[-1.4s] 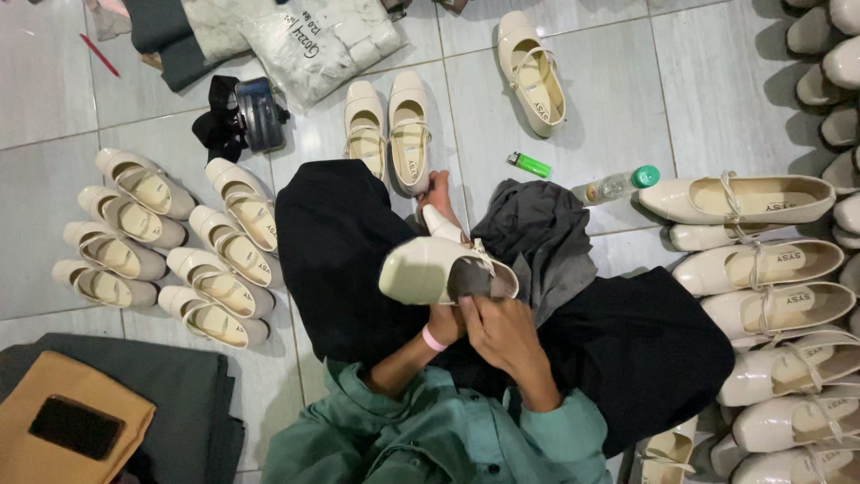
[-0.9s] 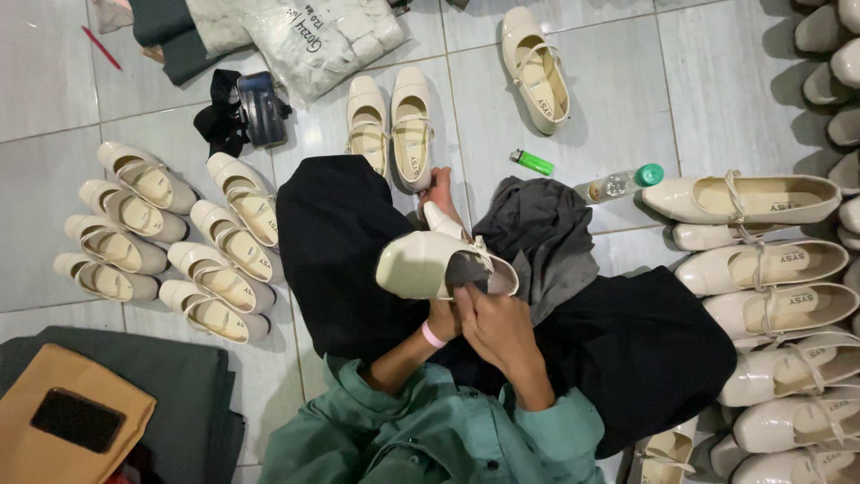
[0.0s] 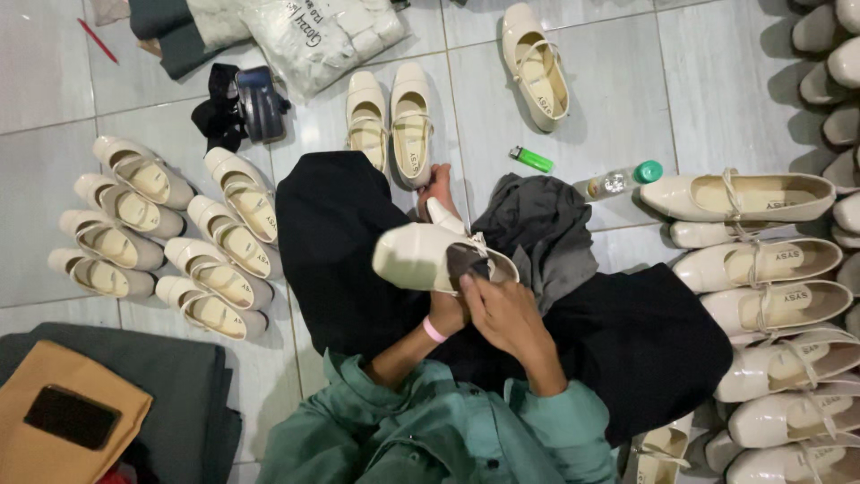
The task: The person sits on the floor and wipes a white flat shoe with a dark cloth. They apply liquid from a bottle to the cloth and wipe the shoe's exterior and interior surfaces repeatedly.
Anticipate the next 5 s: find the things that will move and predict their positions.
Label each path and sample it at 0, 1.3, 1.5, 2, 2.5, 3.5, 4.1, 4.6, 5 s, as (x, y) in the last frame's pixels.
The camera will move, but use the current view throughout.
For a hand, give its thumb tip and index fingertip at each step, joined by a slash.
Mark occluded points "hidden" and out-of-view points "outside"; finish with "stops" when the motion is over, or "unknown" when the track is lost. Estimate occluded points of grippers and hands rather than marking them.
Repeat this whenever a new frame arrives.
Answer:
cream flat shoe with strap: (441, 261) (490, 264) (500, 262) (506, 211) (501, 255) (502, 268) (493, 273) stops
dark gray cloth: (532, 242) (550, 227) (551, 224) (555, 241) (550, 255) (545, 243) (543, 242) (538, 247) (537, 246)
left hand: (494, 250)/(443, 192) (442, 204)/(504, 227) (431, 239)/(505, 199) (489, 179)/(481, 146) (510, 260)/(487, 168) (508, 285)/(484, 196) (495, 285)/(481, 200) (486, 287)/(481, 203) (489, 291)/(485, 203)
right hand: (460, 290)/(468, 301) (528, 262)/(554, 235) (523, 242)/(541, 251) (509, 258)/(524, 259) (507, 299)/(522, 292) (519, 282)/(525, 282) (510, 288)/(519, 293) (501, 295)/(509, 295) (505, 310)/(510, 303)

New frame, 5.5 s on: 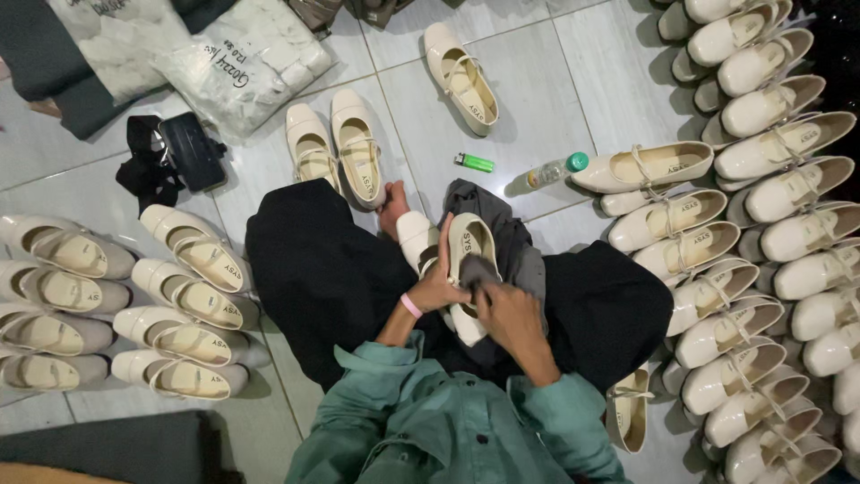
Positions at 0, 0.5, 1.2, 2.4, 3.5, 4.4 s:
cream flat shoe with strap: (472, 277) (475, 277) (403, 131) stops
cream flat shoe with strap: (422, 250) (422, 250) (422, 250) (440, 278) (418, 265) (397, 247)
dark gray cloth: (505, 243) (504, 240) (511, 260) (514, 227) stops
small clear bottle with green cap: (550, 172) (550, 172) (550, 172) (550, 172) (594, 172) (591, 170)
left hand: (475, 297)/(450, 216) (475, 296)/(445, 216) (414, 172)/(356, 139) (431, 282)/(408, 241) (407, 257)/(414, 239) (416, 272)/(391, 229)
right hand: (483, 291)/(488, 289) (486, 292)/(486, 294) (597, 275)/(589, 273) (564, 173)/(581, 166) (620, 167)/(603, 170) (629, 174)/(613, 174)

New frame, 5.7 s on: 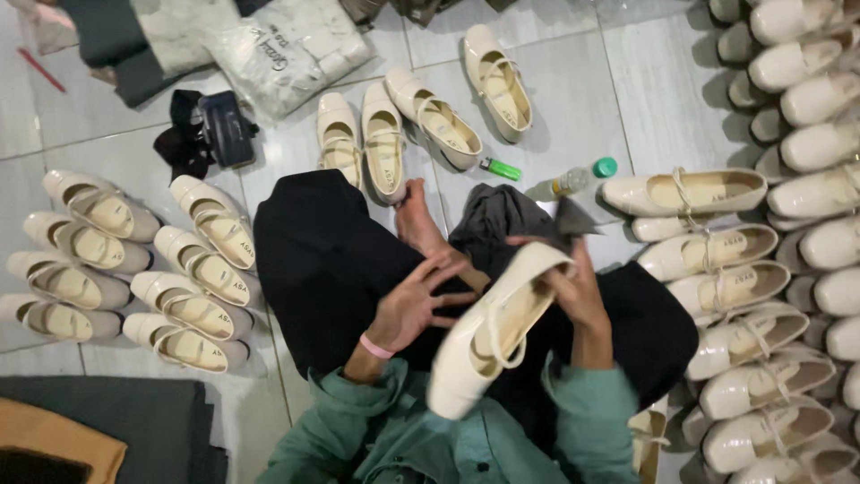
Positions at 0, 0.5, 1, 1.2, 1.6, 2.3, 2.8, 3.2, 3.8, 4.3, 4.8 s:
cream flat shoe with strap: (494, 327) (476, 290) (475, 286) (475, 293) (474, 293) (477, 295) (478, 298) (479, 306) (481, 304) (485, 304) (489, 307)
dark gray cloth: (517, 229) (520, 242) (523, 247) (522, 251) (522, 251) (524, 253) (519, 252) (517, 247) (516, 239) stops
left hand: (430, 297)/(461, 271) (479, 294)/(452, 239) (474, 301)/(455, 248) (473, 303)/(456, 249) (471, 307)/(452, 251) (475, 308)/(456, 252) (461, 271)/(433, 234) (463, 258)/(466, 235) (460, 263)/(464, 241) stops
right hand: (535, 263)/(544, 221) (491, 289)/(496, 290) (483, 304)/(487, 309) (487, 305)/(490, 309) (485, 309)/(487, 312) (488, 310)/(489, 315) (487, 303)/(488, 300) (488, 274)/(490, 276) (486, 274)/(488, 275) (481, 276)/(488, 280) (485, 274)/(482, 274)

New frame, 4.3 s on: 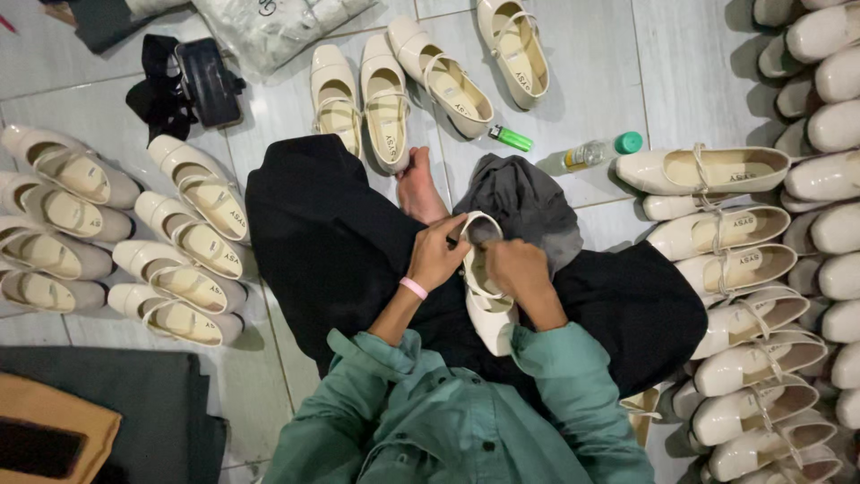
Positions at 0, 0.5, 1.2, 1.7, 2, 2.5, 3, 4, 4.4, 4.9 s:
left hand: (463, 237)/(462, 214) (463, 239)/(464, 217) (463, 239)/(465, 218) (466, 234)/(465, 212) (477, 230)/(470, 214) stops
right hand: (483, 251)/(490, 254) (488, 249)/(485, 248) (492, 249)/(489, 246) (497, 252)/(500, 247) (526, 259)/(533, 262) (487, 286)/(483, 278) (484, 283)/(484, 277) (502, 258)/(499, 251) (505, 264)/(502, 260) (495, 263)/(489, 259)

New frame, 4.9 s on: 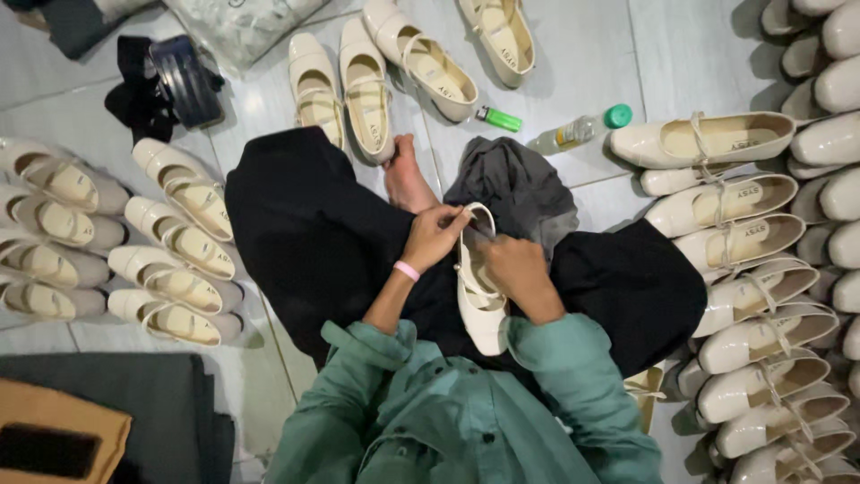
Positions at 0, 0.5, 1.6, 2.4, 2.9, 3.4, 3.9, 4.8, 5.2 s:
cream flat shoe with strap: (481, 280) (482, 274) (477, 265) (482, 262) (484, 256) (489, 247) (467, 251) (474, 230) (477, 238)
dark gray cloth: (517, 198) (513, 193) (542, 185) (544, 180) (541, 179) (547, 188) (550, 194) (534, 202) (525, 205)
small clear bottle with green cap: (586, 129) (586, 129) (586, 129) (586, 129) (589, 123) (692, 134) (690, 146) (568, 138) (568, 138)
left hand: (467, 215)/(462, 212) (465, 212)/(462, 206) (476, 255)/(449, 204) (480, 251)/(464, 240) (509, 325)/(483, 268) (477, 287)/(481, 274) (468, 240)/(469, 208) (474, 307)/(482, 269) (495, 297)/(487, 263)
right hand: (487, 252)/(481, 248) (494, 243)/(490, 238) (606, 143)/(621, 119) (585, 133)/(622, 126) (588, 118)/(622, 123) (724, 147)/(694, 148) (703, 151)/(682, 138) (576, 184)/(590, 187) (485, 262)/(484, 247)

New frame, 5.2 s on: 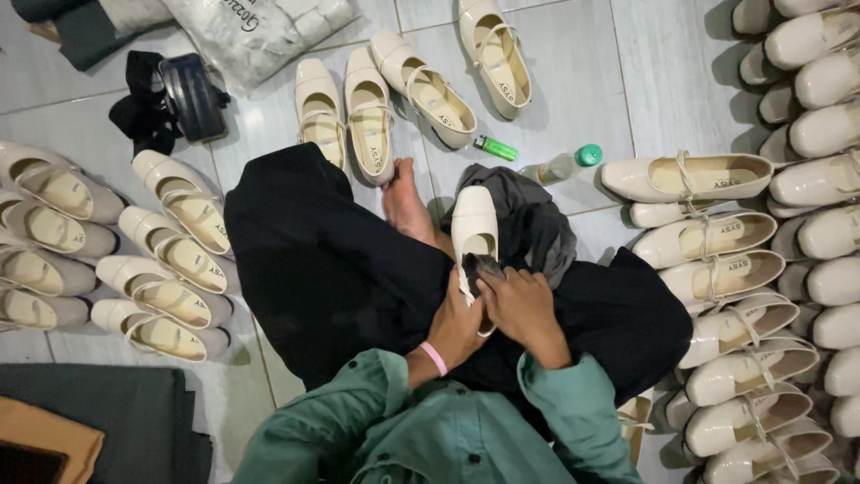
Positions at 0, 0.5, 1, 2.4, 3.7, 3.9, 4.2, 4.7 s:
dark gray cloth: (524, 227) (523, 225) (521, 221) (528, 220) (524, 223) (527, 219) (522, 210) (526, 204)
right hand: (483, 282)/(483, 267) (481, 281)/(481, 263) (483, 271)/(483, 255) (562, 246)/(548, 254) (486, 283)/(493, 281) (496, 270)/(505, 272) (474, 252)/(479, 251) (462, 242)/(467, 241)

